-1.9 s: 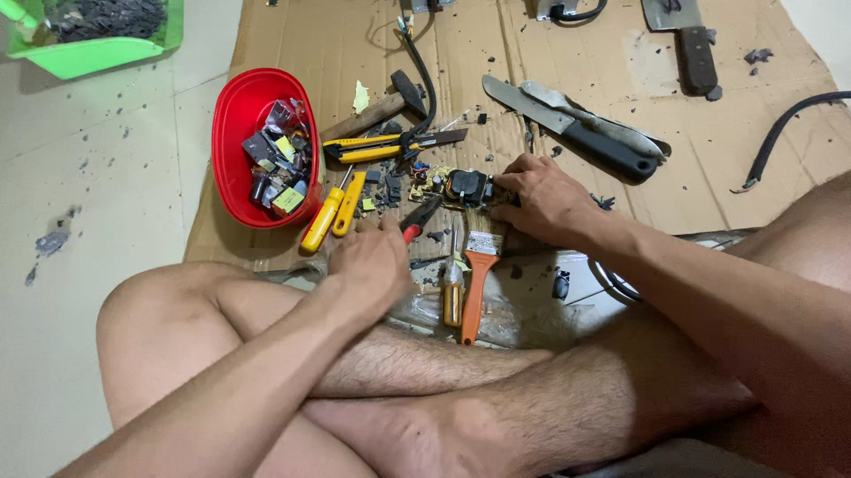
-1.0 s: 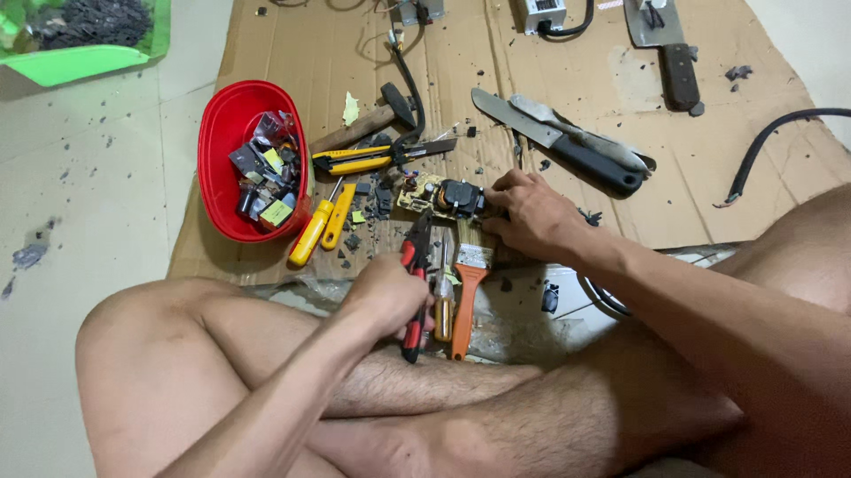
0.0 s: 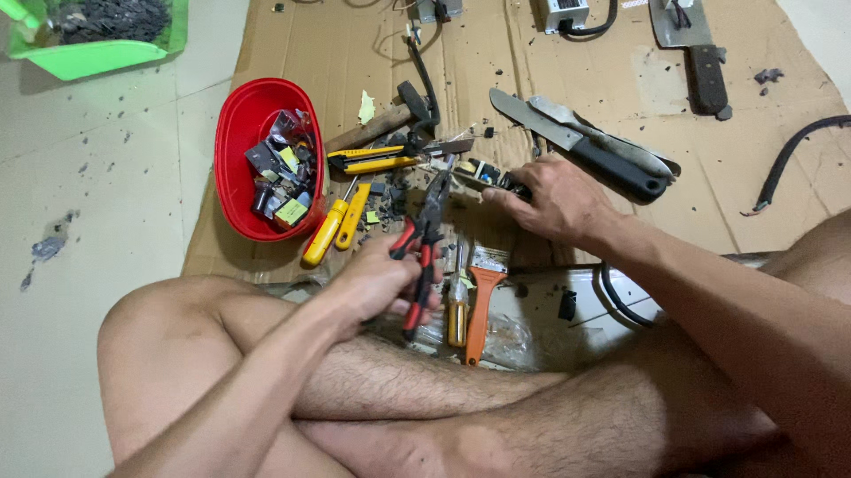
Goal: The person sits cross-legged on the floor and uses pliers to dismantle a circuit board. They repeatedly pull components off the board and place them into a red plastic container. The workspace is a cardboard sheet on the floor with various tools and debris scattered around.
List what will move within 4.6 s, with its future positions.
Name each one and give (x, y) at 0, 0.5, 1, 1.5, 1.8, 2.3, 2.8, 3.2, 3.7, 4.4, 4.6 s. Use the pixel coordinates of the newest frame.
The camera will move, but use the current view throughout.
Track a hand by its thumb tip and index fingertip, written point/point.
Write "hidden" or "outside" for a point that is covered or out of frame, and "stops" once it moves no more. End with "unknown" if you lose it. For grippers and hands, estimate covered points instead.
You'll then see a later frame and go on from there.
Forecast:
red and black pliers: (423, 242) (446, 246) (420, 276) (414, 265) (397, 273) (429, 281) (440, 297) (340, 225) (295, 228) (392, 243) (405, 244)
circuit board with black cables: (508, 186) (502, 193) (489, 210) (491, 222) (491, 216) (489, 220) (491, 226) (502, 201) (493, 215) stops
left hand: (419, 275)/(439, 262) (459, 273)/(475, 230) (447, 310)/(444, 299) (386, 291)/(382, 292) (401, 305)/(407, 312) (427, 272)/(436, 254) (443, 320)/(452, 317) (379, 310)/(396, 285) (298, 255)/(336, 208) (390, 272)/(372, 229) (385, 260)/(386, 221)
right hand: (497, 188)/(524, 205) (489, 204)/(520, 207) (474, 217)/(495, 198) (473, 240)/(500, 210) (471, 238)/(496, 203) (474, 241)/(499, 203) (474, 246)/(494, 208) (493, 223)/(513, 194) (490, 232)/(498, 197) stops

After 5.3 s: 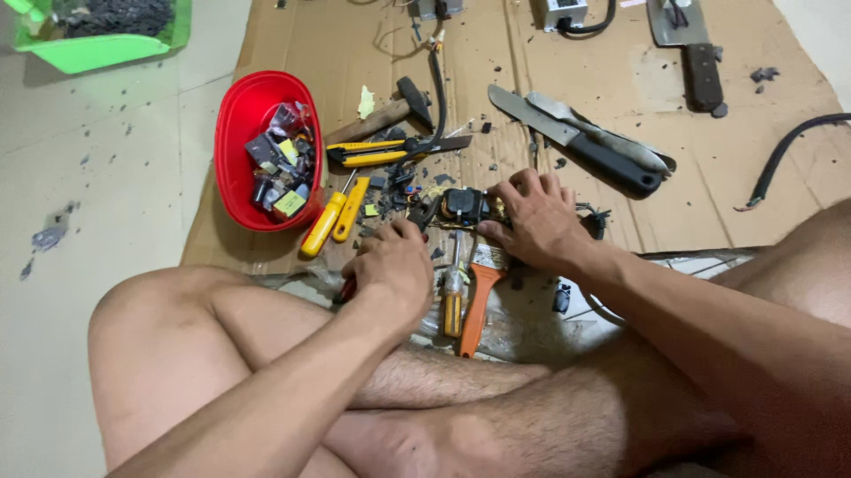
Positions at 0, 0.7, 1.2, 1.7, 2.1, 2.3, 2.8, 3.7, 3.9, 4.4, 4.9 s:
red and black pliers: (400, 242) (381, 228) (300, 187) (366, 234) (355, 200) (363, 224) (377, 226) (380, 230) (378, 226) (396, 258) (410, 252)
circuit board with black cables: (488, 210) (489, 207) (487, 208) (508, 197) (505, 202) (505, 202) (506, 203) (500, 200) (501, 198) (495, 191) (497, 202)
left hand: (416, 274)/(395, 228) (388, 253)/(401, 231) (296, 216)/(306, 174) (374, 208)/(400, 196) (375, 255)/(396, 202) (355, 273)/(358, 198) (353, 260)/(361, 204) (374, 236)/(356, 220) (380, 239)/(363, 220) (394, 288)/(379, 299) (418, 261)/(424, 272)
right hand: (482, 225)/(494, 193) (482, 228)/(493, 193) (477, 224)/(492, 189) (522, 215)/(502, 176) (518, 216)/(504, 182) (517, 215)/(504, 183) (515, 218)/(504, 185) (513, 210)/(495, 187) (513, 212)/(491, 184) (486, 217)/(483, 183) (486, 222)/(486, 187)

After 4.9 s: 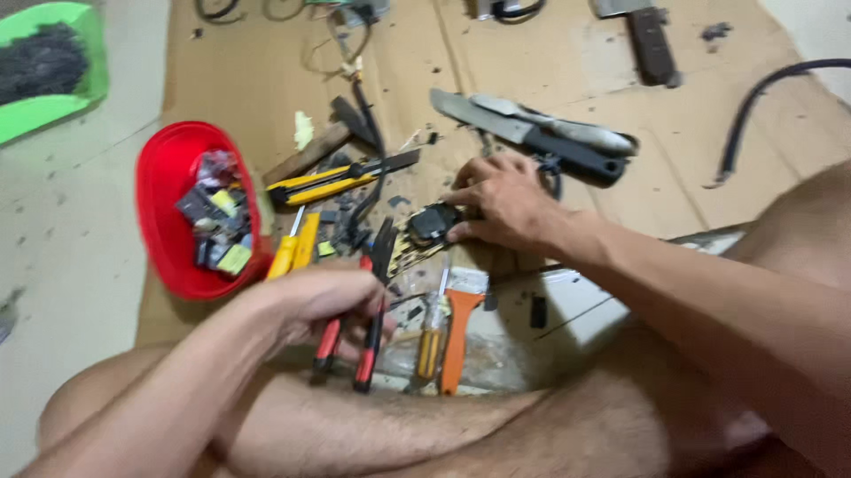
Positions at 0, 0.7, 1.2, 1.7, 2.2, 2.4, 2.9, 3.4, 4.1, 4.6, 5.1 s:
red and black pliers: (366, 296) (314, 267) (304, 259) (308, 253) (307, 269) (332, 284) (342, 285) (336, 320) (369, 313) (376, 297) (368, 298)
left hand: (374, 308)/(386, 312) (305, 286)/(302, 257) (326, 290)/(324, 251) (345, 267)/(336, 239) (344, 283)/(339, 277) (335, 298)/(330, 270) (362, 328)/(331, 298) (362, 324)/(364, 317) (379, 337)/(386, 329) (382, 326)/(401, 301) (380, 308)/(392, 299)
right hand: (447, 240)/(444, 200) (440, 238)/(446, 198) (440, 239)/(442, 199) (442, 240)/(443, 200) (437, 240)/(442, 198) (438, 240)/(444, 199) (450, 227)/(443, 187) (462, 227)/(484, 188) (441, 216)/(483, 217) (434, 219)/(488, 216) (435, 233)/(487, 218)

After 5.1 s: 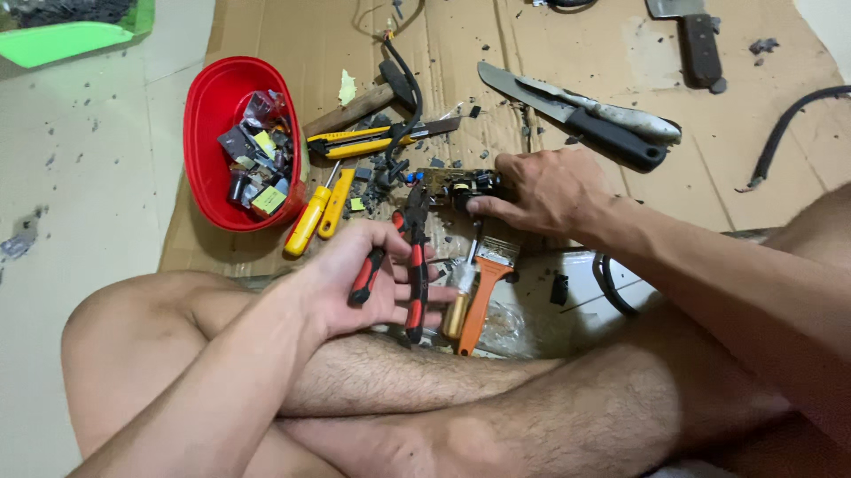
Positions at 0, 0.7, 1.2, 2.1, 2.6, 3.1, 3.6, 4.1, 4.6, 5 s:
red and black pliers: (406, 250) (398, 236) (403, 222) (402, 237) (405, 232) (406, 234) (409, 212) (388, 173) (389, 237) (388, 209)
circuit board with black cables: (489, 189) (493, 184) (493, 181) (494, 178) (495, 179) (495, 180) (497, 166) stops
left hand: (417, 260)/(428, 255) (407, 257)/(412, 258) (411, 248)/(391, 242) (415, 242)/(417, 248) (421, 251)/(415, 245) (419, 259)/(410, 245) (425, 218)/(415, 234) (382, 218)/(361, 200) (399, 261)/(400, 250) (401, 237)/(397, 226)
right hand: (471, 203)/(521, 198) (465, 197)/(521, 189) (463, 198)/(519, 189) (462, 195)/(516, 187) (464, 199)/(513, 184) (461, 199)/(518, 187) (473, 192)/(525, 191) (467, 194)/(518, 187) (464, 187)/(514, 188) (462, 189)/(516, 182)

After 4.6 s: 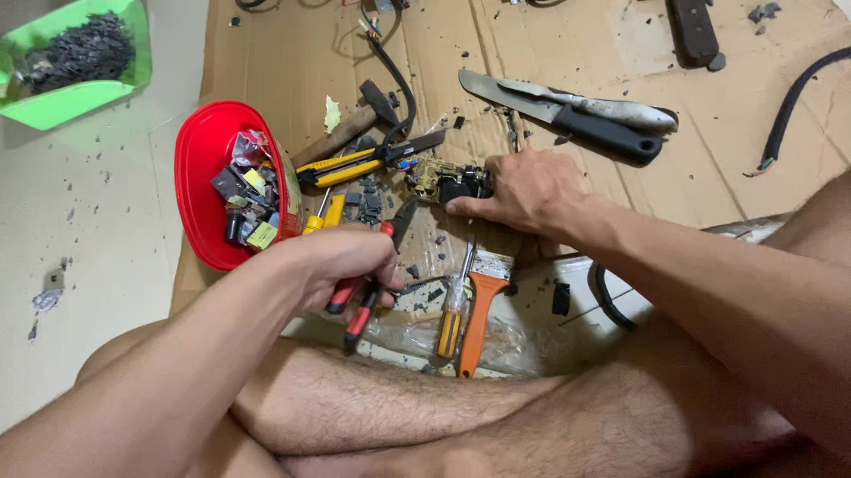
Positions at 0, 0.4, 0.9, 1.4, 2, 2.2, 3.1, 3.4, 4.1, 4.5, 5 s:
red and black pliers: (378, 262) (375, 233) (378, 230) (377, 260) (362, 224) (358, 219) (375, 242) (349, 273) (363, 299) (369, 295) (352, 283)
circuit board with black cables: (483, 182) (481, 182) (478, 187) (478, 185) (479, 186) (477, 183) (478, 186) (478, 188) (477, 189) (484, 180) (452, 185)
left hand: (388, 286)/(392, 272) (388, 261)/(387, 248) (393, 235)/(386, 245) (392, 276)/(399, 263) (374, 251)/(366, 246) (383, 239)/(371, 237) (392, 265)/(377, 253) (356, 294)/(375, 282) (386, 311)/(389, 307) (384, 311)/(390, 308) (365, 320)/(373, 292)
right hand: (447, 203)/(502, 195) (445, 206)/(503, 189) (443, 207)/(496, 185) (444, 204)/(500, 189) (446, 215)/(498, 191) (450, 209)/(500, 191) (453, 202)/(504, 190) (468, 231)/(502, 189) (499, 207)/(498, 180) (532, 201)/(529, 143) (517, 210)/(504, 166)

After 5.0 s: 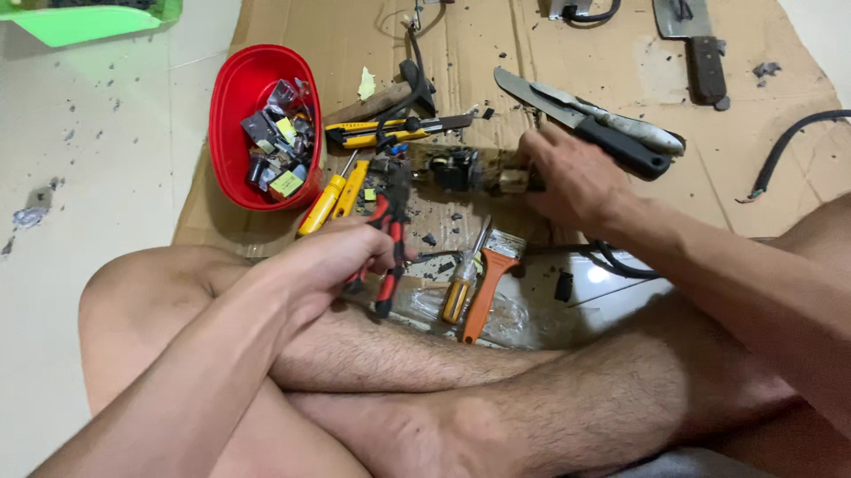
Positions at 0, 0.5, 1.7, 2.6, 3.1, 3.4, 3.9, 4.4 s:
red and black pliers: (387, 230) (473, 256) (487, 248) (529, 248) (495, 210) (515, 234) (422, 240) (415, 235)
circuit board with black cables: (476, 170) (466, 183) (459, 181) (465, 161) (462, 165) (456, 179) stops
left hand: (397, 264)/(402, 244) (475, 273)/(483, 267) (496, 244)/(496, 253) (553, 250)/(529, 253) (486, 205)/(532, 198) (522, 213)/(546, 224) (440, 248)/(439, 243) (442, 254)/(424, 258)
right hand: (532, 202)/(528, 160) (518, 204)/(511, 189) (515, 175)/(523, 186) (516, 159)/(530, 156) (516, 165)/(518, 174) (520, 164)/(522, 168) (497, 183)/(499, 155) (494, 159)/(508, 161)

